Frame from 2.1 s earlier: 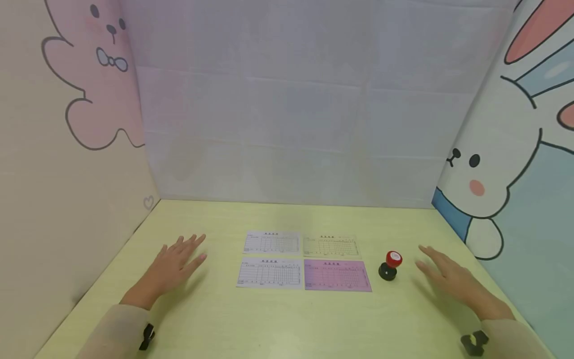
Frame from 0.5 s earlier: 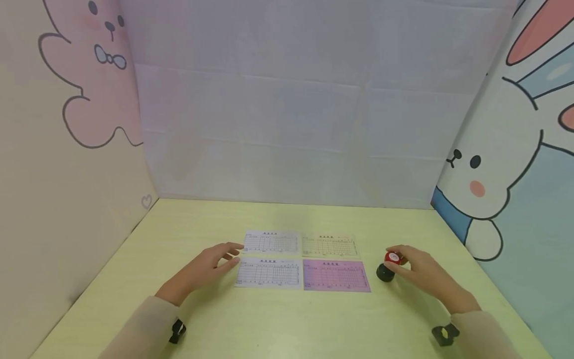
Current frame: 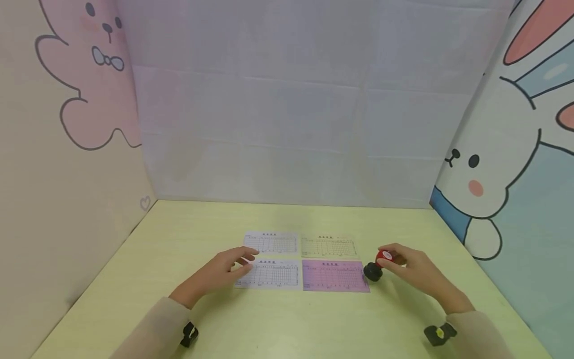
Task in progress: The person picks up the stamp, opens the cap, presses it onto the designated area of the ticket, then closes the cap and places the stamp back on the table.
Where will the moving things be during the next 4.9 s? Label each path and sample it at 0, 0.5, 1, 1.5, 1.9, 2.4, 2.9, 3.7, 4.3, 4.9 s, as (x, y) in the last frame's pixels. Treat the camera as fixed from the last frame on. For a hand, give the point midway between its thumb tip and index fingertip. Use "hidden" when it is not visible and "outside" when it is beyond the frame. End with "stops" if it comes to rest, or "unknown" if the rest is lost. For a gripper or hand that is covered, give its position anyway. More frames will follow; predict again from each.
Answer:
red-handled stamp: (378, 265) (360, 266) (339, 266) (328, 265) (326, 263) (324, 262) (324, 262) (323, 260) (324, 260) (327, 258)
round black stamp cap: (370, 274) (348, 272) (321, 269) (310, 266) (308, 264) (306, 262) (305, 262) (305, 261) (306, 260) (302, 257)
left hand: (254, 261) (271, 262) (287, 258) (298, 262) (307, 265) (310, 263) (310, 264) (309, 263) (310, 262) (302, 258)
right hand: (376, 257) (363, 261) (343, 266) (334, 267) (332, 265) (330, 262) (326, 263) (327, 262) (327, 261) (334, 259)

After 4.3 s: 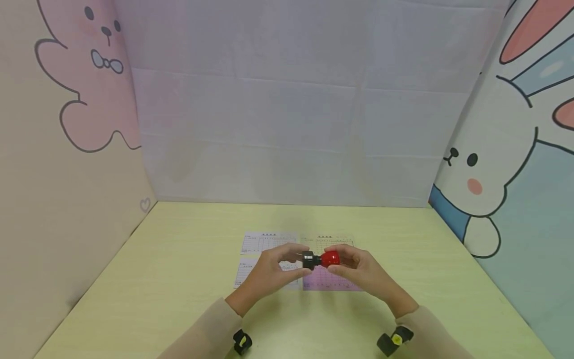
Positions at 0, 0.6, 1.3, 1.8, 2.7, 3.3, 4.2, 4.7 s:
red-handled stamp: (323, 259) (326, 258) (366, 244) (358, 247) (368, 248) (375, 248) (401, 253) (404, 254)
round black stamp cap: (305, 259) (301, 257) (256, 240) (277, 245) (309, 257) (333, 267) (373, 280) (384, 286)
left hand: (309, 262) (301, 257) (260, 243) (280, 246) (309, 259) (335, 270) (374, 281) (387, 290)
right hand: (326, 261) (333, 258) (370, 245) (361, 247) (370, 247) (379, 245) (405, 250) (408, 251)

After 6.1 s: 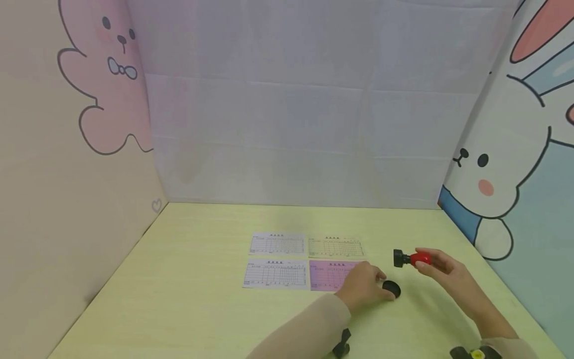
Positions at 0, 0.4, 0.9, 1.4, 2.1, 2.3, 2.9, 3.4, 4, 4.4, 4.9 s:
red-handled stamp: (412, 259) (407, 258) (397, 258) (391, 258) (372, 255) (369, 257) (364, 260) (359, 261) (349, 259) (334, 246) (318, 241)
left hand: (391, 290) (391, 290) (377, 281) (354, 269) (303, 251) (285, 243) (257, 233) (255, 239) stops
right hand: (415, 255) (412, 253) (399, 249) (388, 249) (369, 251) (365, 252) (360, 254) (356, 255) (345, 253) (330, 241) (312, 234)

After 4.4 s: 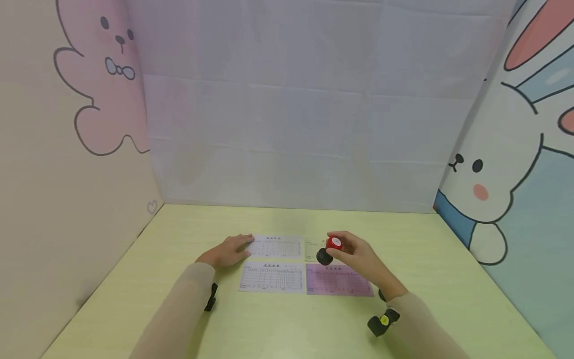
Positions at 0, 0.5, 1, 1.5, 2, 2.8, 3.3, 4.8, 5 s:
red-handled stamp: (330, 249) (314, 244) (303, 242) (294, 242) stops
right hand: (326, 244) (307, 237) (297, 235) (289, 235) stops

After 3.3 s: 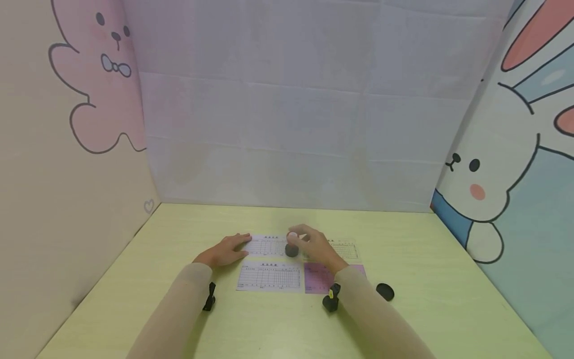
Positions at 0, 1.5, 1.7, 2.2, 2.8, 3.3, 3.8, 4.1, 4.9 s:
red-handled stamp: (292, 244) (292, 244) (292, 244) (292, 245) (292, 244) (292, 244) (292, 244) (293, 240) (303, 236)
right hand: (287, 234) (287, 235) (286, 235) (287, 235) (288, 233) (286, 234) (286, 236) (287, 232) (298, 228)

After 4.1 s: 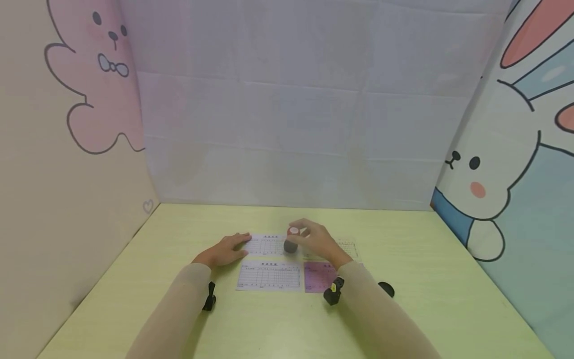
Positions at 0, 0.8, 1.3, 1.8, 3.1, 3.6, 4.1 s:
red-handled stamp: (292, 239) (303, 235) (320, 232) (333, 235) (350, 241) (354, 245) (354, 253)
left hand: (248, 244) (248, 243) (249, 241) (268, 234) (305, 246) (305, 250) (303, 253)
right hand: (287, 232) (298, 228) (316, 226) (327, 229) (345, 235) (349, 238) (349, 245)

